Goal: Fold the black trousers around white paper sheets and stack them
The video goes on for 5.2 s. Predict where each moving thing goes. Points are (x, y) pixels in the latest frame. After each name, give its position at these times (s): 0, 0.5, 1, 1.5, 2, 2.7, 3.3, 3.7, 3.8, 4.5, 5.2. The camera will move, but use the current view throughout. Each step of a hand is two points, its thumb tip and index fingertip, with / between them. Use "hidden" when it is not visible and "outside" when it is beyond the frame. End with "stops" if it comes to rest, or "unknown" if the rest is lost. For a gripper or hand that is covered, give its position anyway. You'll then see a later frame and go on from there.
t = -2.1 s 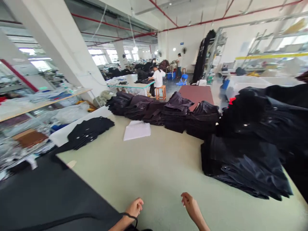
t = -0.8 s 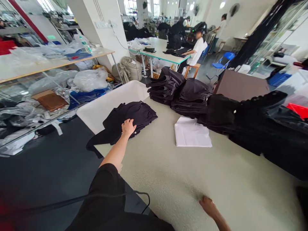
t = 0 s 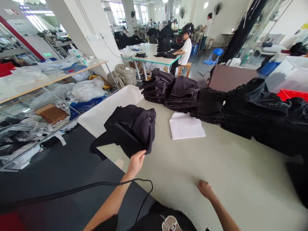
black cargo trousers: (139, 130) (154, 162) (157, 168) (161, 168) (157, 168) (159, 171) (164, 173) (201, 189) (202, 191) (213, 180) (215, 200)
left hand: (143, 154)/(147, 151) (142, 202)/(148, 199) (187, 184)/(187, 173) (187, 182)/(183, 166) (177, 170)/(178, 166) (177, 181)/(177, 182) (192, 196)/(196, 189) (157, 175)/(157, 172) (159, 177)/(159, 175) (181, 152)/(182, 150) (155, 178)/(153, 182)
right hand: (200, 185)/(200, 187) (201, 185)/(198, 184) (192, 176)/(193, 181) (189, 166)/(190, 171) (186, 177)/(183, 175) (190, 176)/(188, 180) (202, 189)/(198, 189) outside outside outside outside

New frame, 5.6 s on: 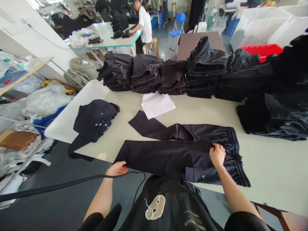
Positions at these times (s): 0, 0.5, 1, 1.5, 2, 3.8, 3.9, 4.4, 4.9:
black cargo trousers: (183, 154) (180, 153) (175, 152) (170, 148) (170, 144) (192, 153) (187, 150) (180, 148) (177, 147)
left hand: (127, 160)/(124, 161) (146, 127)/(148, 124) (134, 126)/(132, 123) (136, 131)/(133, 123) (137, 129)/(137, 123) (156, 173)/(152, 158) (156, 173)/(152, 158) (154, 170)/(151, 156) (153, 169)/(151, 157)
right hand: (213, 148)/(213, 143) (205, 151)/(207, 146) (209, 151)/(208, 155) (198, 134)/(199, 132) (196, 134)/(195, 128) (241, 159)/(236, 159) (246, 161)/(243, 161) (247, 158)/(247, 160) (252, 156)/(247, 154)

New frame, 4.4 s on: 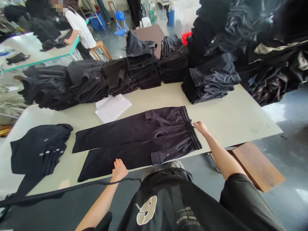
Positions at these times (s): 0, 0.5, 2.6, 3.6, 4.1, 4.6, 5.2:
black cargo trousers: (142, 139) (139, 139) (135, 129) (147, 144) (147, 150) (150, 148) (146, 145)
left hand: (126, 170)/(120, 158) (125, 169)/(121, 159) (101, 128)/(105, 126) (123, 145)/(124, 142) (109, 170)/(110, 167) unknown
right hand: (193, 123)/(195, 125) (196, 121)/(194, 121) (192, 110)/(193, 112) (178, 118)/(182, 112) (152, 145)/(149, 137) (153, 145)/(150, 137) (153, 143)/(151, 135)

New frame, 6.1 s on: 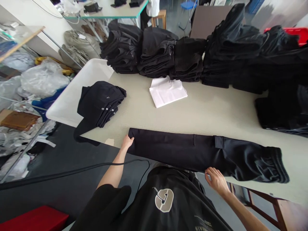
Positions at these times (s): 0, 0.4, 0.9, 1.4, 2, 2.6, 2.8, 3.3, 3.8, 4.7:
right hand: (207, 171)/(206, 170) (208, 152)/(209, 143) (192, 144)/(190, 135) (198, 147)/(199, 138) (187, 141)/(187, 132) stops

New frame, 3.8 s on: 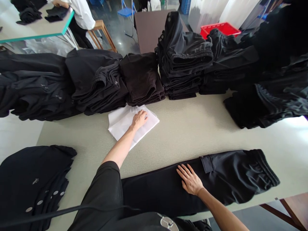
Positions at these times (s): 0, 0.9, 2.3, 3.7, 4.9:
white paper sheet: (133, 125) (133, 125) (128, 128) (175, 221) (171, 186)
left hand: (146, 117)/(148, 115) (142, 114)/(142, 117) (131, 142)/(130, 141) (148, 206)/(148, 199) (154, 200)/(149, 195)
right hand: (180, 182)/(176, 170) (181, 182)/(176, 170) (183, 180)/(176, 171) (210, 208)/(205, 202) (193, 189)/(193, 191)

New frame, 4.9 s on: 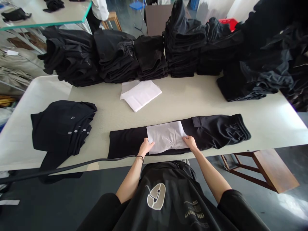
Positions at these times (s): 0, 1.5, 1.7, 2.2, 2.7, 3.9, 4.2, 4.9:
left hand: (153, 143)/(150, 141) (154, 136)/(154, 129) (133, 136)/(130, 131) (139, 138)/(138, 137) (148, 133)/(149, 134) (149, 131)/(150, 132) (158, 133)/(159, 128) (155, 136)/(156, 128)
right hand: (183, 138)/(183, 141) (175, 132)/(174, 125) (176, 132)/(177, 124) (178, 133)/(181, 126) (183, 129)/(182, 130) (177, 131)/(176, 125) (171, 134)/(169, 128) (174, 134)/(172, 127)

